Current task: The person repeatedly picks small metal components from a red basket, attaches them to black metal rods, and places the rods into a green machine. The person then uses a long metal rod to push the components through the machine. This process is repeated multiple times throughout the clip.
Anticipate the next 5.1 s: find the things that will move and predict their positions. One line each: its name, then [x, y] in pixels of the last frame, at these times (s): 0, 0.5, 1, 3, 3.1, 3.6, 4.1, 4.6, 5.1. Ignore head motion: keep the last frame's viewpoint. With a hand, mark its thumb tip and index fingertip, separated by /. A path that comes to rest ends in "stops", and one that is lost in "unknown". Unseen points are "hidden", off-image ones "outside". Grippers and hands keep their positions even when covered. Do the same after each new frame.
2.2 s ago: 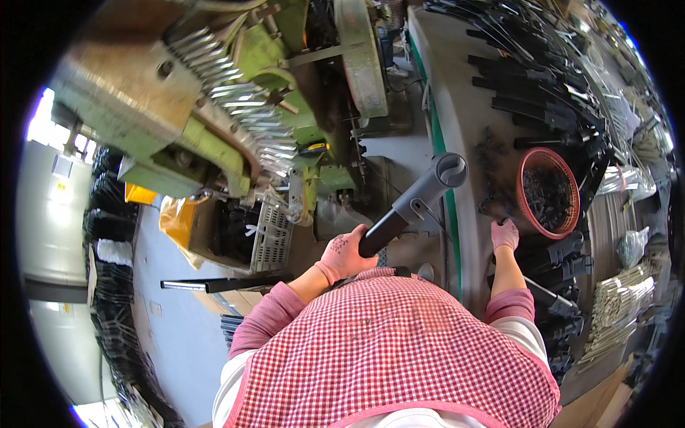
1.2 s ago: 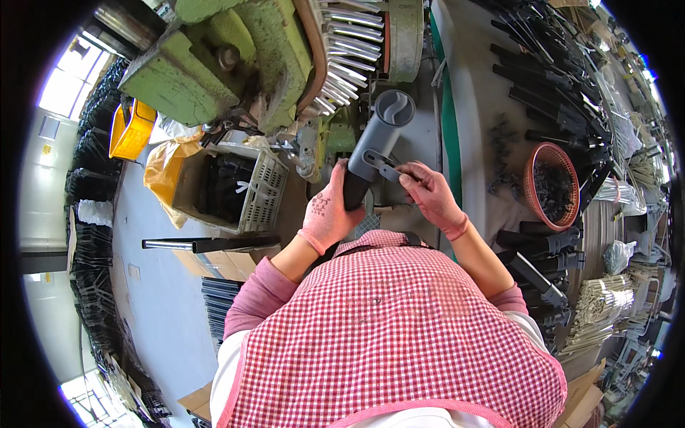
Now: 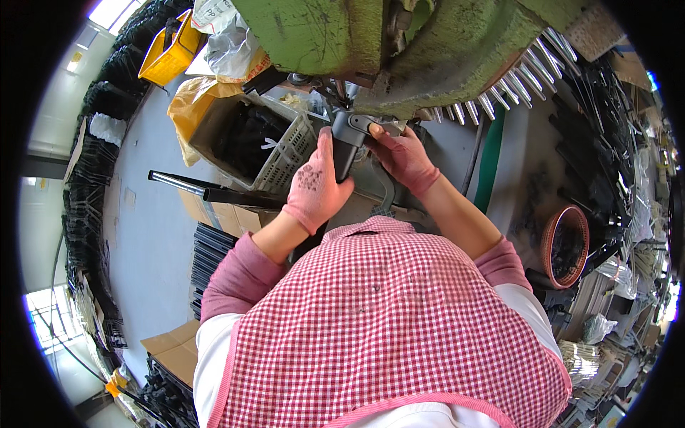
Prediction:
black tube with grey plastic joint: hidden hidden hidden hidden hidden [523, 314] [487, 171] [450, 188] [403, 193]
small grey metal clip: hidden hidden hidden hidden hidden hidden [515, 229] [490, 221] [424, 183]
left hand: [348, 178]/[325, 128] [341, 177]/[318, 127] [336, 178]/[322, 146] [417, 233]/[420, 228] [418, 232]/[421, 226] [491, 266]/[499, 252] [499, 177]/[493, 167] [450, 202]/[445, 169] [407, 211]/[389, 176]
right hand: [379, 127]/[374, 124] [374, 131]/[366, 122] [367, 134]/[366, 133] [576, 255]/[586, 257] [565, 276]/[573, 282] [530, 306]/[533, 312] [510, 226]/[515, 232] [489, 224]/[486, 214] [438, 187]/[439, 191]

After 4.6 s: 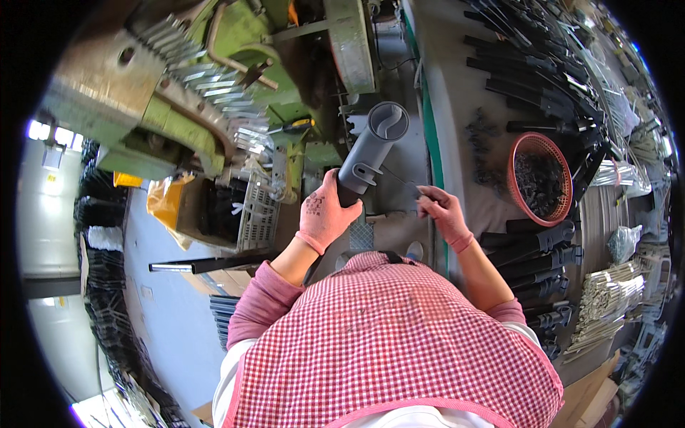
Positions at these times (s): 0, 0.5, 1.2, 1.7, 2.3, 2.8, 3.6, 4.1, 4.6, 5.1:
black tube with grey plastic joint: [351, 187] [312, 211] [254, 199] [258, 201] [259, 199] [314, 210] hidden hidden hidden hidden
black tube with grey plastic joint: hidden hidden hidden hidden hidden hidden [528, 258] [468, 227] [392, 184] [359, 195]
small grey metal clip: [426, 196] [319, 195] [260, 171] [267, 176] [270, 175] [337, 193] hidden hidden hidden hidden
small grey metal clip: hidden hidden hidden hidden hidden hidden hidden hidden [474, 181] [386, 174]
left hand: [358, 200]/[339, 173] [322, 226]/[296, 202] [264, 204]/[238, 193] [270, 206]/[250, 194] [270, 203]/[252, 191] [297, 259]/[302, 238] [369, 235]/[369, 229] [455, 216]/[457, 196] [402, 197]/[392, 183] [366, 211]/[349, 166]
right hand: [424, 200]/[419, 191] [331, 193]/[336, 196] [265, 169]/[265, 169] [273, 173]/[279, 177] [275, 174]/[279, 177] [336, 199]/[336, 201] [523, 241]/[535, 255] [464, 222]/[477, 222] [466, 181]/[473, 185] [401, 186]/[397, 177]

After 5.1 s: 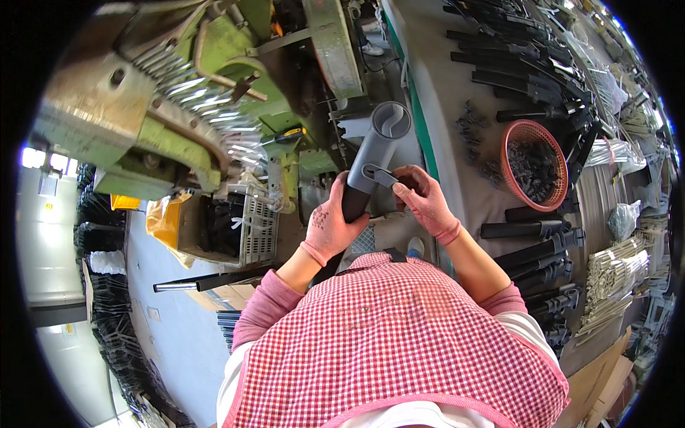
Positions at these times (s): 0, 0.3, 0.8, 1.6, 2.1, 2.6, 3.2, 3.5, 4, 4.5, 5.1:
black tube with grey plastic joint: [356, 198] [304, 226] [231, 227] [240, 226] [236, 229] [356, 208] hidden hidden hidden hidden hidden
small grey metal clip: [381, 175] [328, 194] [257, 183] [266, 185] [262, 190] hidden hidden hidden hidden hidden hidden
screwdriver with black and yellow handle: [280, 137] [280, 137] [280, 137] [280, 137] [280, 137] [280, 137] [280, 137] [284, 138] [349, 170] [249, 135] [241, 132]
left hand: [364, 214]/[344, 170] [327, 237]/[296, 200] [264, 225]/[230, 206] [268, 227]/[250, 211] [262, 227]/[245, 206] [320, 252]/[318, 222] [320, 268]/[317, 258] [309, 273]/[308, 265] [349, 188]/[357, 174] [240, 149]/[252, 114] [229, 135]/[243, 108]
right hand: [397, 186]/[392, 177] [339, 191]/[344, 195] [260, 181]/[264, 180] [272, 182]/[274, 183] [263, 185]/[270, 186] [369, 187]/[369, 187] [322, 144]/[321, 130] [299, 147]/[300, 136] [369, 212]/[359, 202] [307, 162]/[287, 189] [296, 153]/[278, 189]

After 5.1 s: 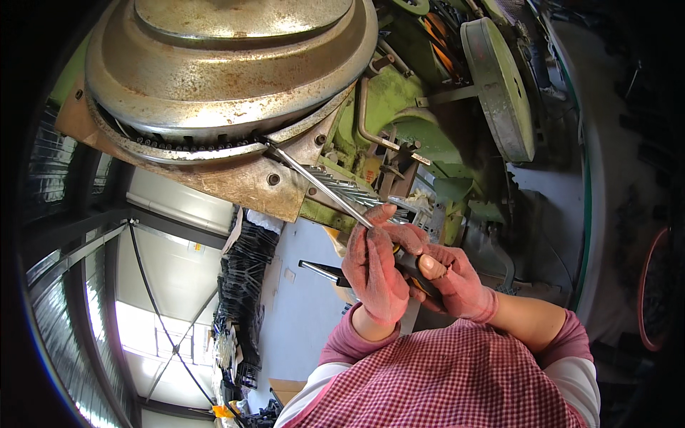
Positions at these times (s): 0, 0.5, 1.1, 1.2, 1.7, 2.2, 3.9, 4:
black tube with grey plastic joint: hidden hidden hidden hidden hidden [623, 361] [431, 277] [428, 276]
screwdriver with black and yellow handle: [380, 233] [406, 231] [482, 217] [461, 199] [456, 186] stops
left hand: [371, 231]/[389, 205] [407, 241]/[415, 204] [435, 318]/[436, 305] [420, 326]/[422, 317] [409, 315]/[416, 307] [506, 312]/[517, 303] [449, 292]/[435, 250] [442, 288]/[427, 251]
right hand: [424, 255]/[406, 273] [449, 266]/[421, 255] [493, 236]/[496, 233] [475, 213]/[469, 199] [500, 229]/[506, 210] [628, 349]/[621, 365] [466, 265]/[475, 266] [456, 259]/[464, 260]

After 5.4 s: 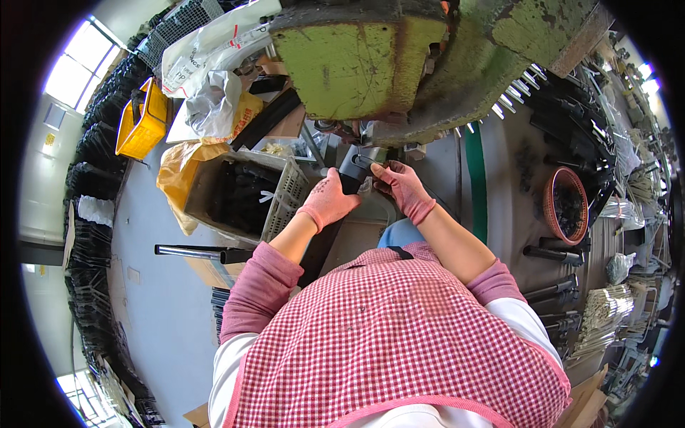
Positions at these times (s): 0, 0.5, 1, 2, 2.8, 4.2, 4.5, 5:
black tube with grey plastic joint: [344, 187] [315, 179] [433, 186] [509, 61] stops
black tube with grey plastic joint: hidden hidden hidden [538, 264] [493, 180] [350, 188] [343, 200] [342, 194]
small grey metal clip: [365, 163] [360, 161] [493, 186] hidden hidden hidden hidden hidden
small grey metal clip: hidden hidden hidden hidden [523, 217] [364, 156] stops
left hand: [358, 198]/[335, 182] [347, 191]/[326, 168] [430, 235]/[423, 224] [523, 252]/[529, 231] [501, 190]/[494, 175] [366, 194]/[329, 168] [361, 197]/[339, 183] [358, 197]/[339, 184]
right hand: [378, 166]/[377, 166] [370, 155]/[367, 159] [496, 200]/[493, 201] [525, 248]/[523, 249] [518, 213]/[522, 213] [376, 153]/[371, 149] [369, 158]/[367, 161] [373, 158]/[370, 162]

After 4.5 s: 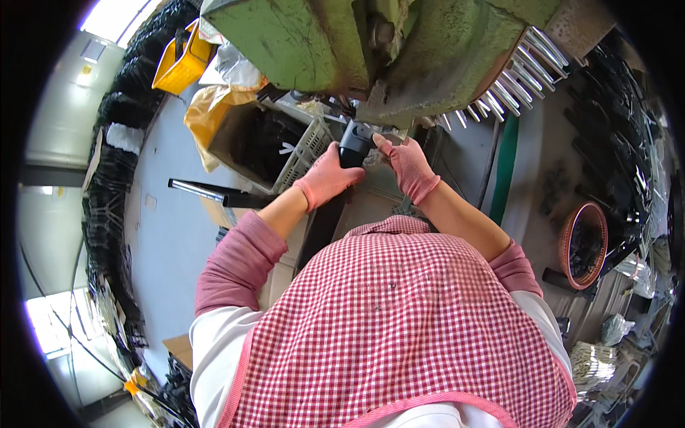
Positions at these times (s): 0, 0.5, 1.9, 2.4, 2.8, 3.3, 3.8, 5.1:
black tube with grey plastic joint: [342, 171] [343, 165] [349, 161] [349, 161] [347, 160] [425, 175] [531, 195] hidden
black tube with grey plastic joint: hidden hidden hidden hidden hidden [533, 318] [533, 318] [554, 309]
left hand: [360, 173]/[344, 153] [358, 172]/[344, 154] [358, 176]/[338, 148] [360, 176]/[340, 152] [358, 173]/[338, 150] [365, 225]/[364, 200] [480, 223]/[477, 208] [503, 218]/[505, 217]
right hand: [378, 135]/[376, 137] [381, 135]/[379, 139] [379, 137]/[380, 139] [384, 139]/[388, 144] [387, 139]/[387, 139] [473, 144]/[461, 145] [524, 183]/[525, 188] [546, 296]/[542, 299]

